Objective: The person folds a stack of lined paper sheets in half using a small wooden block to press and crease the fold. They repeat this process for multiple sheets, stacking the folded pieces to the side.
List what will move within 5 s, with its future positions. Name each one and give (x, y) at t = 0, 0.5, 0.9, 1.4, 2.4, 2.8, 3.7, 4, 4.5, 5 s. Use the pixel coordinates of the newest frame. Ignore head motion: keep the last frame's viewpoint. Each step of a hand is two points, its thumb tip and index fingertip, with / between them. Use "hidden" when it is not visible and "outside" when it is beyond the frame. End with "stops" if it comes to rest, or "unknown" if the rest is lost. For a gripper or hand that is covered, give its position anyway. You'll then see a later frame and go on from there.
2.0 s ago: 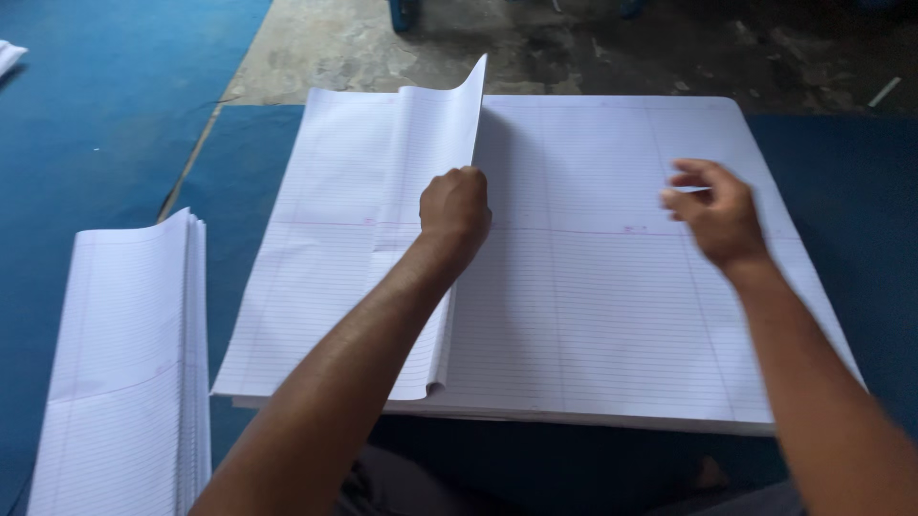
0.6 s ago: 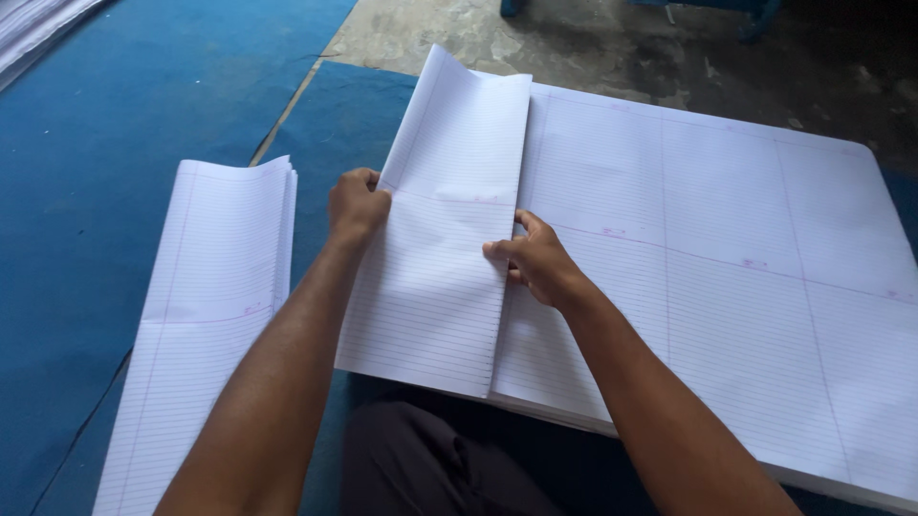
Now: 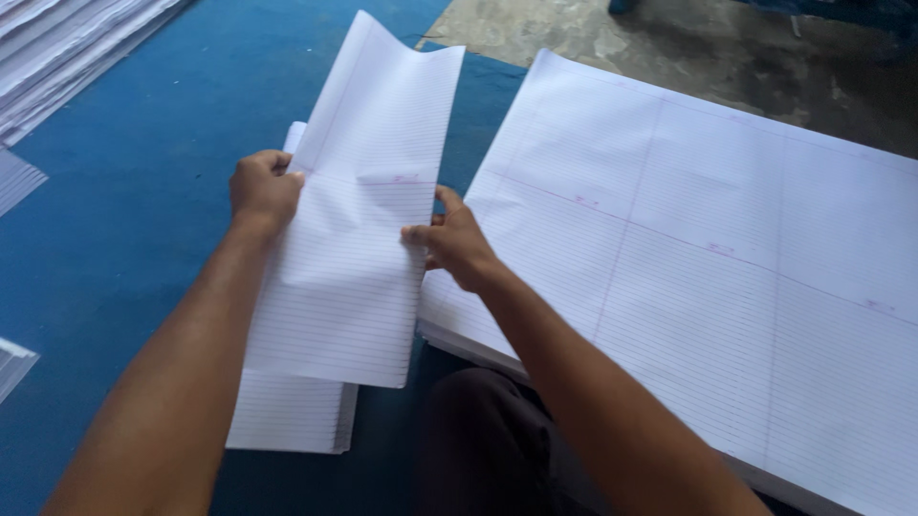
narrow folded bundle of lined paper: (359, 208) (294, 271) (309, 280) (294, 286) (320, 256) stops
bundle of large lined paper sheets: (717, 254) (717, 254) (717, 254) (717, 254) (717, 254) (717, 254) (717, 254) (717, 254) (742, 273) (747, 276)
left hand: (303, 169)/(295, 153) (235, 243)/(230, 230) (255, 263)/(244, 254) (255, 277)/(229, 286) (271, 224)/(252, 202) (437, 197)/(436, 178) (862, 397)/(863, 388) outside outside outside
right hand: (404, 227)/(427, 189) (330, 293)/(357, 253) (341, 316)/(367, 277) (293, 337)/(353, 312) (282, 312)/(295, 247) (442, 253)/(458, 180) outside outside outside outside

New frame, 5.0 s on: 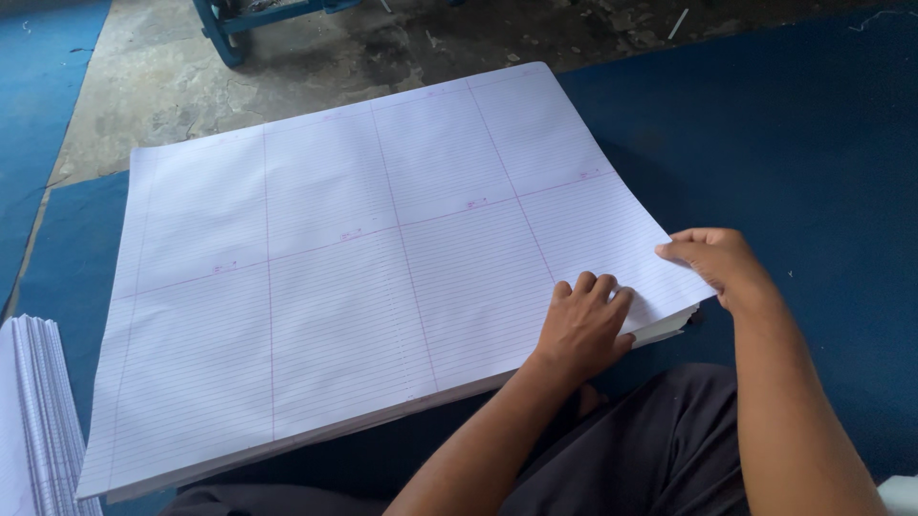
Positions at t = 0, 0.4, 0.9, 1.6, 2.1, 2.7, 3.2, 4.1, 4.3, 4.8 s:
bundle of large lined paper sheets: (399, 226) (399, 224) (397, 224) (395, 225) (399, 222) (410, 216) (417, 213) (408, 219) stops
left hand: (628, 342)/(624, 294) (628, 342)/(624, 298) (649, 314)/(620, 298) (617, 221)/(601, 217) (571, 170)/(567, 186) (559, 129)/(551, 150) (580, 119)/(568, 138) (616, 140)/(581, 139) (611, 141)/(573, 130) (618, 142)/(592, 141)
right hand: (657, 247)/(662, 245) (660, 269)/(672, 265) (659, 266)/(673, 262) (676, 290)/(700, 313) (655, 309)/(675, 309) (687, 294)/(724, 293) (694, 288)/(730, 284) (685, 290)/(717, 289) (681, 291)/(715, 290) (680, 293)/(711, 293)

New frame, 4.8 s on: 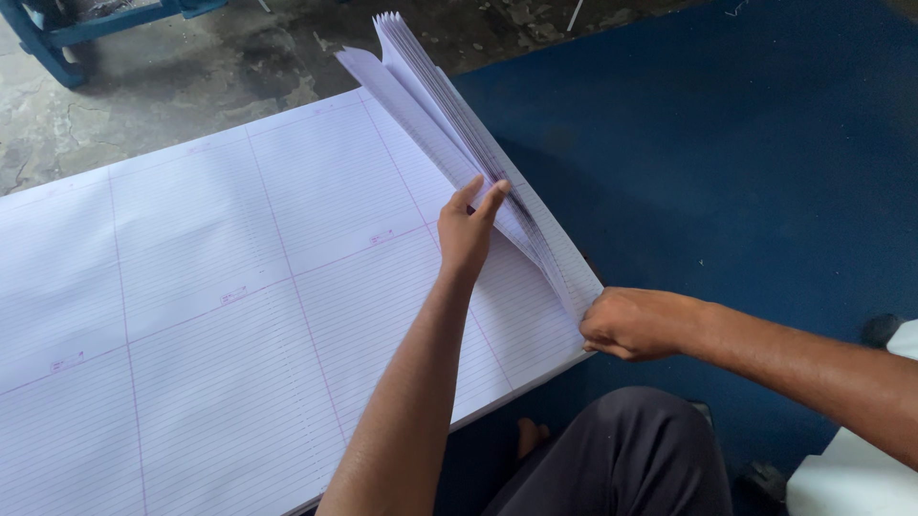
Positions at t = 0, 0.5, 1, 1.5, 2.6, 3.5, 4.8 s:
bundle of large lined paper sheets: (291, 275) (291, 276) (289, 278) (288, 277) (295, 277) (272, 296) (247, 320)
left hand: (504, 187)/(480, 181) (505, 192)/(479, 180) (491, 193)/(488, 177) (492, 195)/(491, 202) (546, 219)/(517, 186) (548, 419)/(537, 305) (343, 240)/(345, 249)
right hand: (587, 355)/(617, 353) (585, 354)/(616, 353) (582, 354)/(613, 351) (583, 355)/(614, 350) (552, 212)/(550, 220) (541, 231)/(539, 236) (341, 304)/(356, 283)

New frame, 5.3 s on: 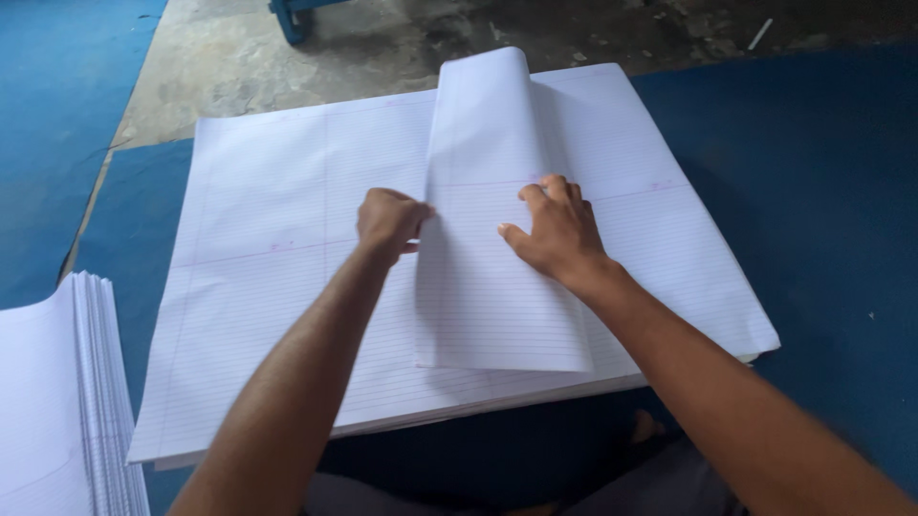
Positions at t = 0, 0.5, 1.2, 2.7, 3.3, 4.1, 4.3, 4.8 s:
bundle of large lined paper sheets: (495, 229) (386, 239) (321, 255) (283, 262) (282, 264) (305, 258) (310, 252) (323, 243)
left hand: (428, 209)/(421, 216) (298, 257)/(288, 259) (202, 287)/(192, 289) (147, 300)/(139, 304) (143, 304)/(136, 306) (234, 298)/(189, 283) (239, 295)/(213, 240) (256, 289)/(261, 237)
right hand: (502, 233)/(526, 194) (439, 258)/(466, 205) (375, 277)/(405, 216) (361, 245)/(395, 209) (365, 259)/(390, 211) (479, 227)/(503, 206) (576, 212)/(598, 199) (747, 235)/(763, 237)

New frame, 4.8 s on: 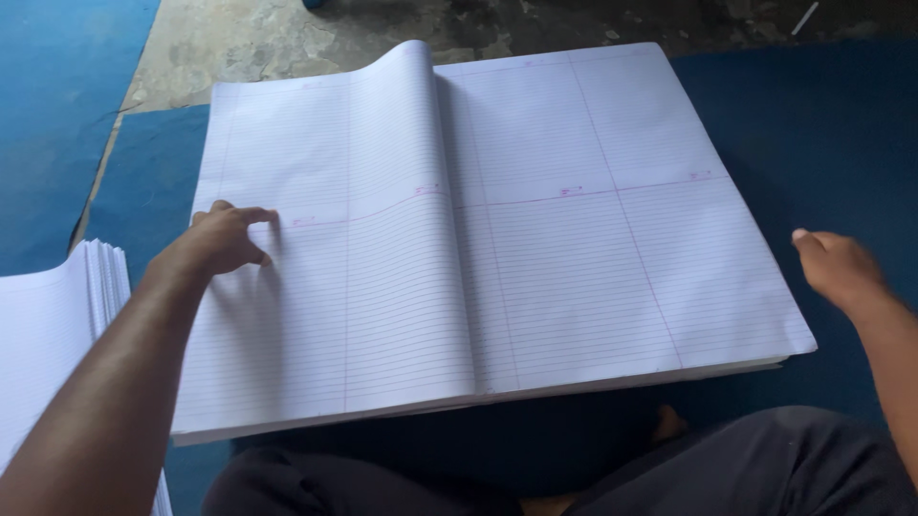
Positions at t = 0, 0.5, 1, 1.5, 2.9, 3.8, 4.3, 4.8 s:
bundle of large lined paper sheets: (346, 222) (354, 217) (346, 220) (333, 225) (328, 224) (325, 210) (322, 206) (322, 215)
small dark wooden block: hidden hidden (822, 248) (580, 174) (441, 178) (428, 83) (420, 68) (427, 122)
left hand: (276, 268)/(281, 213) (294, 259)/(297, 205) (278, 259)/(286, 209) (307, 278)/(267, 222) (299, 273)/(255, 217) (298, 260)/(256, 203) (295, 255)/(254, 200) (293, 263)/(252, 209)
right hand: (797, 233)/(811, 236) (770, 288)/(773, 282) (817, 257)/(845, 245) (580, 187)/(569, 156) (440, 187)/(432, 182) (428, 89)/(425, 83) (429, 76)/(413, 60) (450, 138)/(419, 115)

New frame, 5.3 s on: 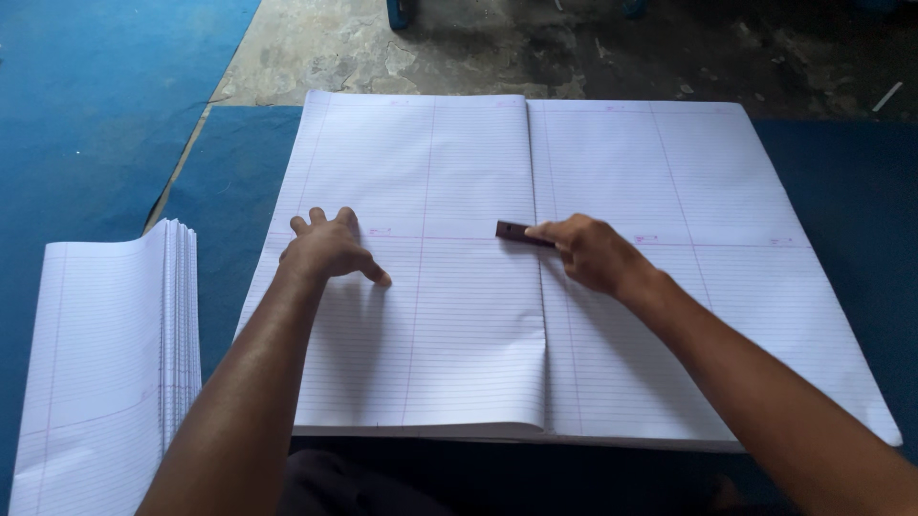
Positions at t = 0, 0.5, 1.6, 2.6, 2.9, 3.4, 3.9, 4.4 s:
bundle of large lined paper sheets: (416, 241) (417, 243) (415, 245) (411, 247) (412, 248) (448, 247) (504, 250) (470, 253)
small dark wooden block: (542, 236) (560, 359) (653, 290) (671, 303) (671, 303) (671, 303) (671, 303) hidden
left hand: (388, 286)/(349, 230) (390, 286)/(350, 230) (390, 288)/(349, 229) (387, 293)/(337, 245) (382, 290)/(342, 253) (316, 269)/(301, 268) (350, 258)/(353, 253) (354, 259)/(351, 255)
right hand: (556, 245)/(526, 231) (581, 356)/(550, 350) (669, 302)/(646, 278) (522, 252)/(536, 265) (518, 243)/(521, 255) (562, 234)/(561, 238) (613, 223)/(613, 229) (481, 220)/(515, 224)

